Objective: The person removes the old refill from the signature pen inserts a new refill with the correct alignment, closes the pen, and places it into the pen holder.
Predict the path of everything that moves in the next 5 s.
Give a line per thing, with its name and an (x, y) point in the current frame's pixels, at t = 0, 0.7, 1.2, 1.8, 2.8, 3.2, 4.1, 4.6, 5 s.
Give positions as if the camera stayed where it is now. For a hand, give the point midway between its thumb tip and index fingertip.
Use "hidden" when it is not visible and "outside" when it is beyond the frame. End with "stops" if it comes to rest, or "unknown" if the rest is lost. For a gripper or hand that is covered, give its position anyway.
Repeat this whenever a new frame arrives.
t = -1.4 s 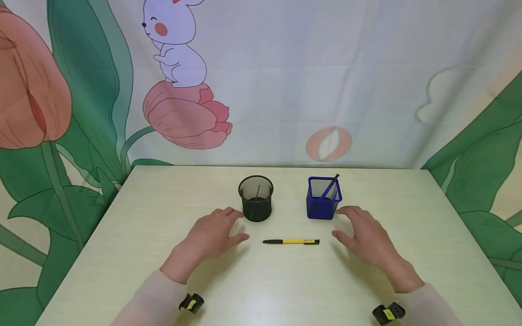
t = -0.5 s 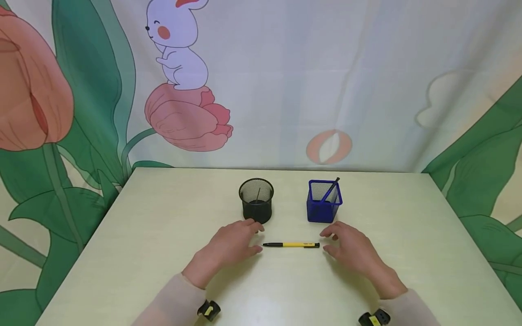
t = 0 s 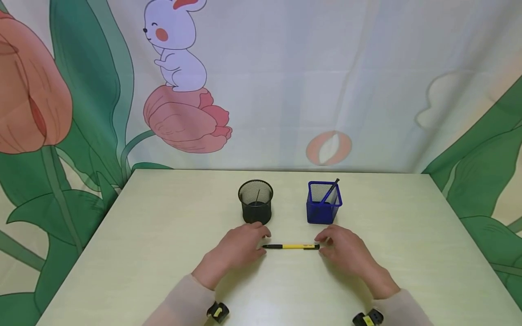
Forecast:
yellow and black pen: (291, 246) (291, 246) (292, 247) (292, 246) (292, 248) (292, 247) (291, 242) (292, 238) (293, 234)
left hand: (261, 234) (265, 236) (265, 237) (265, 237) (265, 238) (265, 238) (268, 236) (273, 231) (276, 228)

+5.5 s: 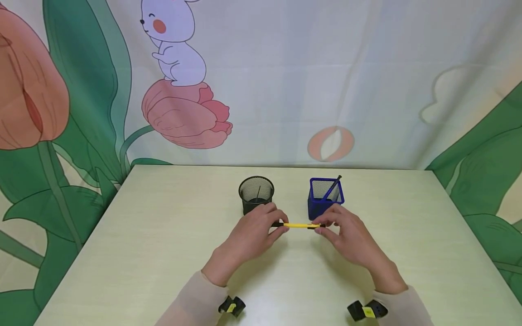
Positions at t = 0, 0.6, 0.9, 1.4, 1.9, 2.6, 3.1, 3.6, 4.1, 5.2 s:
yellow and black pen: (295, 225) (296, 217) (296, 212) (295, 212) (295, 212) (297, 213) (297, 215) stops
left hand: (278, 221) (279, 212) (279, 208) (280, 208) (280, 208) (284, 210) (284, 211) (285, 212) stops
right hand: (302, 221) (303, 214) (303, 209) (303, 209) (303, 210) (303, 210) (302, 211) stops

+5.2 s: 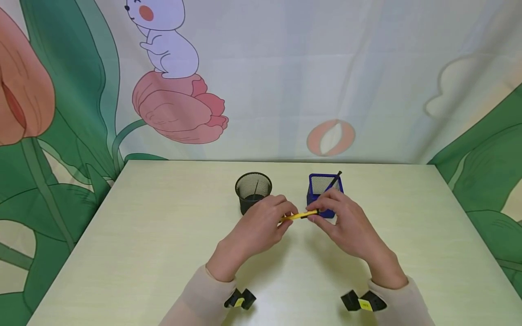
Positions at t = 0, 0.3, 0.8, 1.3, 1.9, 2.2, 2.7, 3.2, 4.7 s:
right hand: (298, 210) (297, 209) (296, 208) (295, 212) (290, 216) stops

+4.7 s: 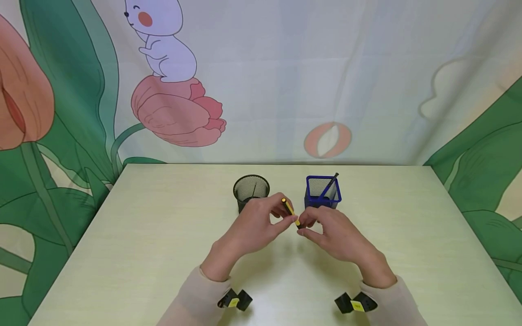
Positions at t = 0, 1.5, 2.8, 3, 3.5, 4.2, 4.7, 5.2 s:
right hand: (288, 222) (295, 218) (299, 214) (299, 213) (300, 212) (300, 210) (301, 209) (307, 207)

